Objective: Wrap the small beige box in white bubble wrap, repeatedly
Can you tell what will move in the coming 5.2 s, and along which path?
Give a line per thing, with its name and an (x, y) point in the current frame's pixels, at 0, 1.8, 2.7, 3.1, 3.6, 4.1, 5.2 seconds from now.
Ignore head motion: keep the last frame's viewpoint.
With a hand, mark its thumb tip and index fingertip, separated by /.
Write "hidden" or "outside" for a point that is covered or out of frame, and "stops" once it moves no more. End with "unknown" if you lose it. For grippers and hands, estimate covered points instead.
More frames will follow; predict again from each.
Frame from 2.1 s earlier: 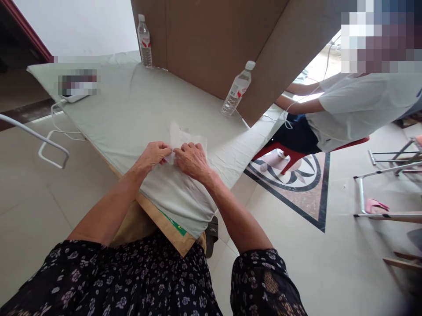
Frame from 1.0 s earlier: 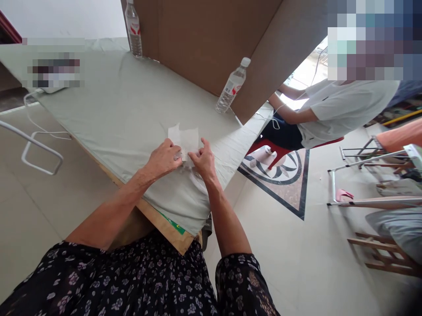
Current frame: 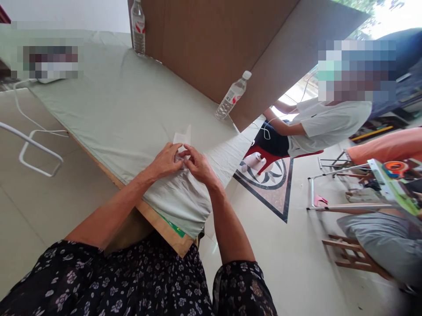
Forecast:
white translucent wrap sheet: (183, 146) (184, 151) (177, 158) (178, 154) (180, 154) (180, 155) (178, 159)
left hand: (178, 161)/(183, 147) (178, 157)/(174, 144) (180, 163)/(180, 156) (180, 163)/(170, 145) (180, 165)/(177, 160) (180, 165)/(178, 160) (178, 156)/(178, 149)
right hand: (185, 161)/(179, 145) (180, 150)/(181, 153) (182, 154)/(181, 155) (183, 165)/(183, 158) (182, 156)/(178, 159) (189, 152)/(190, 148) (174, 165)/(176, 154)

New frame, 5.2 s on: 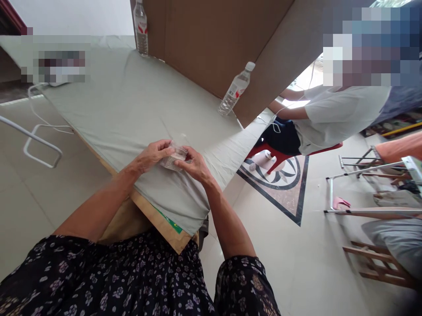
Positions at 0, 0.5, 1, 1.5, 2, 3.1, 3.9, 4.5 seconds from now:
small beige box: (177, 159) (175, 156) (176, 159) (173, 155) hidden (168, 156) stops
left hand: (176, 152)/(177, 146) (175, 155)/(173, 137) (173, 157)/(171, 136) (170, 149)/(168, 138) (167, 149)/(167, 140) (150, 187)/(148, 169) (170, 159)/(164, 138) (169, 160)/(165, 138)
right hand: (172, 161)/(175, 150) (175, 154)/(179, 145) (175, 140)/(178, 146) (176, 148)/(174, 150) (173, 158)/(169, 154) (168, 211)/(164, 196) (174, 155)/(176, 141) (172, 147)/(169, 149)

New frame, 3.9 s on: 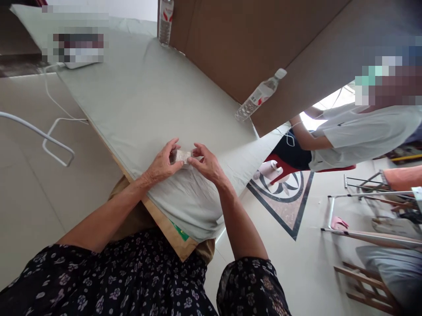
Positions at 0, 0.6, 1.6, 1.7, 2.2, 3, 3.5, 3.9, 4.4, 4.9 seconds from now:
white translucent wrap sheet: (183, 156) (182, 156) (192, 152) (192, 152) (198, 151) (193, 158) (195, 145) (194, 148) stops
small beige box: (183, 157) (182, 158) (188, 166) (187, 167) (194, 161) (193, 162) (198, 160) (239, 153) stops
left hand: (182, 162)/(178, 139) (181, 163)/(180, 139) (186, 163)/(188, 153) (187, 164)/(188, 152) (194, 151)/(191, 145) (172, 136)/(172, 137) (172, 151)/(174, 135) (170, 148)/(170, 133) (180, 171)/(185, 146) (182, 168)/(186, 151)
right hand: (187, 158)/(190, 143) (186, 149)/(182, 150) (207, 146)/(207, 145) (197, 152)/(200, 146) (211, 137)/(216, 133) (218, 146)/(216, 153) (197, 164)/(197, 150) (237, 156)/(246, 146) (196, 179)/(201, 159) (202, 174)/(198, 169)

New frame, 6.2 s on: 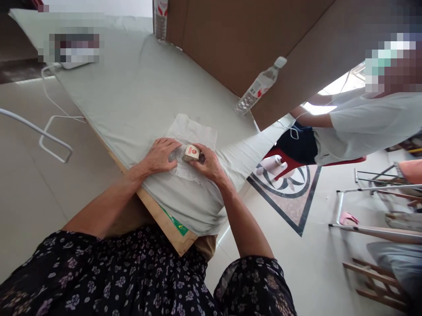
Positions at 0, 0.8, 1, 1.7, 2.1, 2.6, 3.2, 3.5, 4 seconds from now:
left hand: (174, 161)/(181, 148) (173, 161)/(182, 143) (173, 161)/(182, 142) (173, 161)/(182, 142) (166, 167)/(175, 152) (178, 156)/(179, 155) (193, 148)/(188, 149) (193, 150)/(187, 150) (181, 147)/(184, 138)
right hand: (190, 161)/(189, 145) (294, 125)/(292, 114) (210, 146)/(216, 131) (187, 154)/(188, 142) (190, 170)/(191, 154) (199, 157)/(196, 159) (197, 146)/(199, 150) (203, 146)/(202, 150) (188, 154)/(184, 153)

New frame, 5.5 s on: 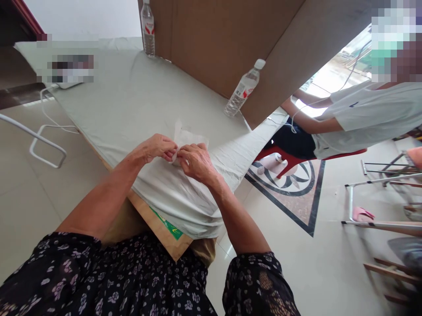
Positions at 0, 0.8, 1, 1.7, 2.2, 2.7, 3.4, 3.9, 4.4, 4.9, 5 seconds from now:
white translucent wrap sheet: (189, 142) (192, 149) (192, 148) (189, 146) (186, 144) (188, 146) (188, 147) (190, 143) (185, 151) (182, 157) (183, 151)
left hand: (174, 150)/(176, 151) (178, 157)/(181, 156) (179, 158)/(184, 154) (180, 158)/(190, 143) (181, 154)/(177, 143) (182, 158)/(182, 147) (183, 159)/(188, 152) (183, 157)/(186, 152) (182, 157)/(177, 142) (182, 154)/(181, 149) (180, 148)/(181, 148)
right hand: (182, 159)/(178, 161) (196, 159)/(206, 151) (193, 155)/(207, 146) (187, 147)/(196, 137) (188, 157)/(181, 139) (195, 140)/(196, 134) (187, 140)/(191, 144) (185, 136)/(186, 140) (182, 148)/(178, 148) (182, 163)/(179, 150) (179, 158)/(178, 150)

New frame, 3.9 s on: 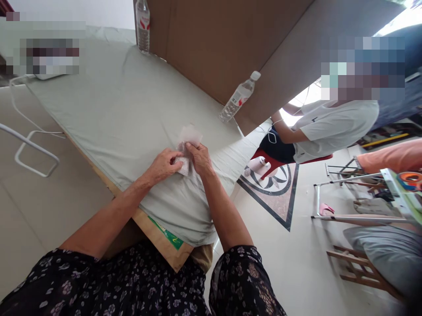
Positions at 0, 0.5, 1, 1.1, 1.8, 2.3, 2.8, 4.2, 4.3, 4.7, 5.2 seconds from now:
white translucent wrap sheet: (188, 148) (183, 156) (180, 163) (182, 156) (182, 160) (180, 166) (178, 161) (176, 160) stops
left hand: (181, 163)/(183, 157) (180, 162)/(175, 147) (181, 160)/(179, 154) (180, 154)/(179, 153) (185, 165)/(178, 146) (184, 156)/(181, 158) (182, 159)/(180, 158) (178, 160)/(174, 145) stops
right hand: (185, 141)/(184, 144) (181, 153)/(176, 153) (180, 168)/(177, 155) (178, 164)/(177, 155) (178, 174)/(187, 155) (177, 174)/(176, 160) (176, 169)/(174, 160) (179, 160)/(181, 150) (179, 160)/(181, 150) (183, 149)/(180, 147) (174, 150)/(175, 153)

